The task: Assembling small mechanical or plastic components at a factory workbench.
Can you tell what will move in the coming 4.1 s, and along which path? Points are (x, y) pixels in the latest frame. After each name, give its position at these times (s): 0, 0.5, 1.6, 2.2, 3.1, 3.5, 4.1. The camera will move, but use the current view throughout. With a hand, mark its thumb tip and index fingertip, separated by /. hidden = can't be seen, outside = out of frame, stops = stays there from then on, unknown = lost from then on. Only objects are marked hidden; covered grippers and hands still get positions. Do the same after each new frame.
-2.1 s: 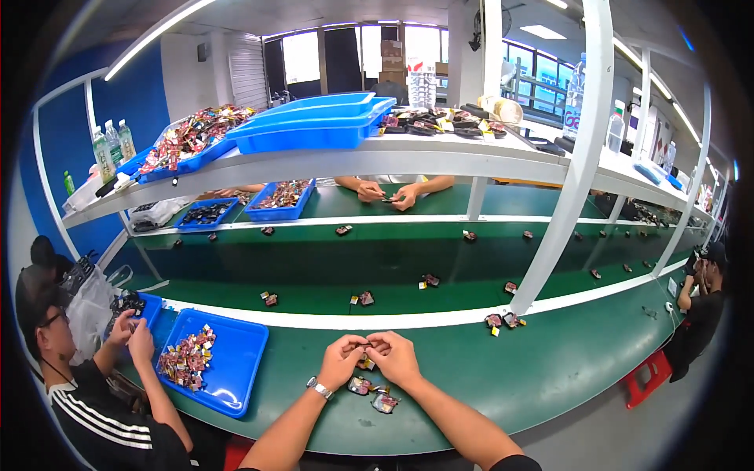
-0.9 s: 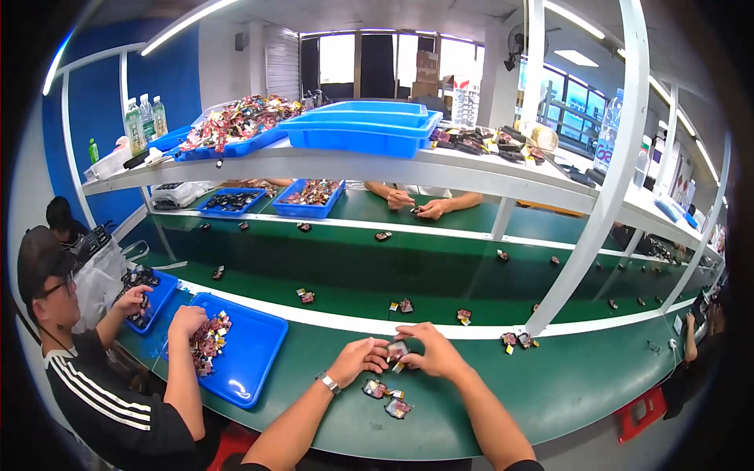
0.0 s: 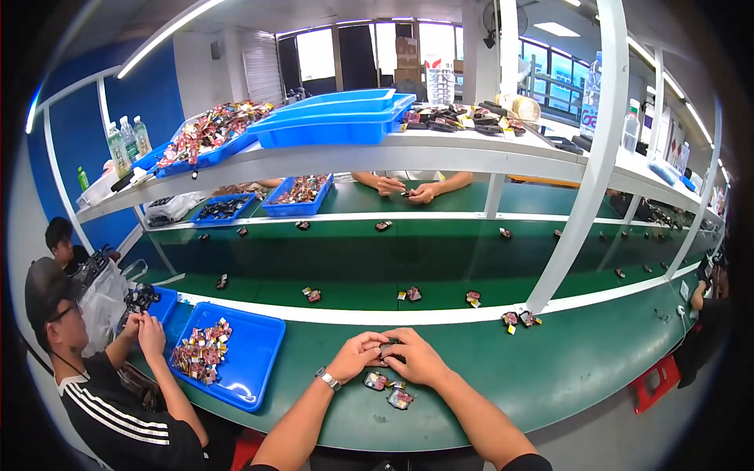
right hand: (388, 362)/(386, 355) (390, 360)/(387, 356) (385, 356)/(380, 348) (383, 355)/(380, 345) (387, 348)/(387, 342) (384, 348)/(385, 342) (379, 353)/(382, 338)

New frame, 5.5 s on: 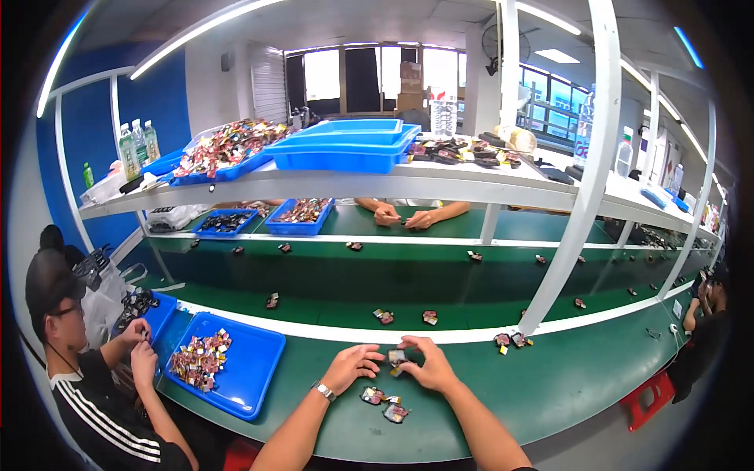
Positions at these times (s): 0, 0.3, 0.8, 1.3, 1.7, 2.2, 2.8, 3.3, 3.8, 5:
small black casing with red circuit board: (397, 358) (376, 368) (382, 360) (394, 360) (400, 360) (396, 360) (398, 354) (391, 356) (394, 356) hidden
left hand: (364, 349)/(376, 349) (376, 362)/(388, 360) (376, 367)/(384, 356) (377, 371)/(385, 357) (377, 367)/(384, 357) (376, 365)/(382, 357) stops
right hand: (402, 366)/(405, 337) (391, 379)/(384, 353) (387, 373)/(386, 368) (385, 372)/(386, 367) (385, 371)/(383, 366) (382, 371)/(380, 365) (382, 368)/(379, 359) (383, 365)/(382, 358) (384, 364)/(384, 360) (488, 307)/(501, 300)

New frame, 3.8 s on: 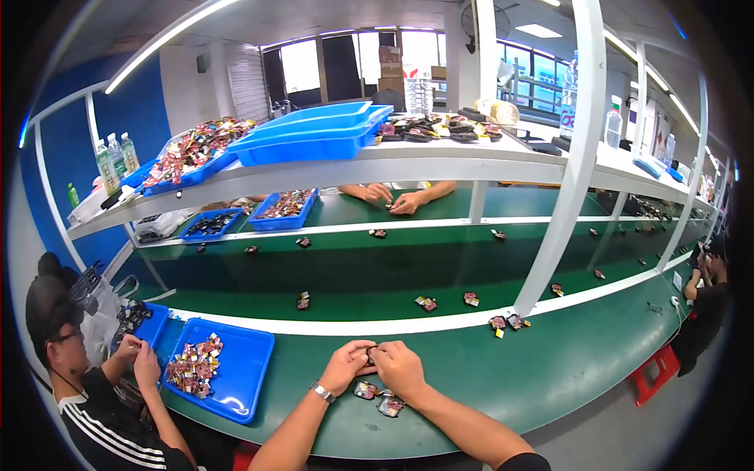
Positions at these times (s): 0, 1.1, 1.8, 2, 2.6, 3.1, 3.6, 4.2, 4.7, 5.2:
small black casing with red circuit board: (372, 354) hidden (446, 296) (446, 295) (478, 296) stops
small black casing with red circuit board: (428, 304) (428, 304) (428, 304) (428, 304) (453, 302) (406, 313) (361, 364) (368, 357) (373, 359) (377, 357)
right hand: (374, 357)/(374, 352) (481, 288)/(493, 281) (449, 308)/(461, 289) (449, 308)/(461, 289) (453, 300)/(471, 284) (417, 328)/(430, 301) (383, 371)/(374, 344) (380, 365)/(378, 359) (378, 367)/(378, 363) (374, 365)/(373, 360)

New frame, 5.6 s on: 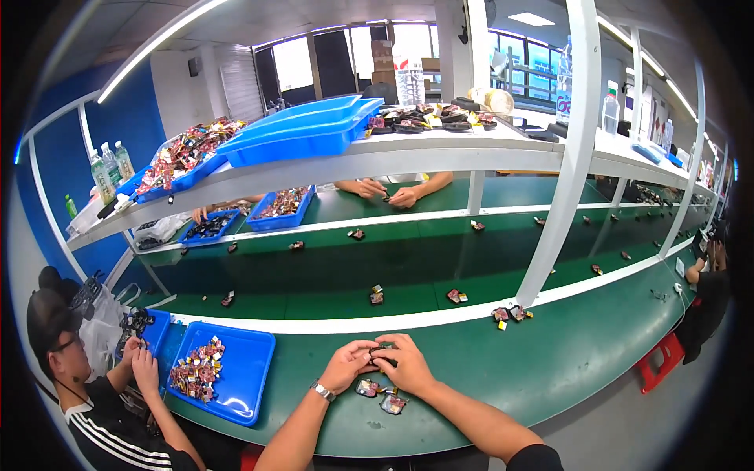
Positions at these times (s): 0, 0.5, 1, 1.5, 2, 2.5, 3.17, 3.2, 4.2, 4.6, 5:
small black casing with red circuit board: (379, 354) (377, 354) (377, 349) (378, 350) (373, 350) (373, 348) (432, 292) (432, 292) (446, 291) stops
small black casing with red circuit board: (376, 296) (376, 296) (376, 296) (376, 296) (376, 296) (376, 296) (376, 296) (376, 296) (367, 358) stops
right hand: (378, 363)/(375, 355) (377, 361)/(374, 355) (374, 360)/(369, 352) (378, 358)/(375, 350) (377, 357)/(375, 349) (373, 360)/(372, 344) (424, 298)/(436, 288) (420, 298)/(435, 289) (389, 357)/(382, 338) (384, 361)/(379, 354) unknown

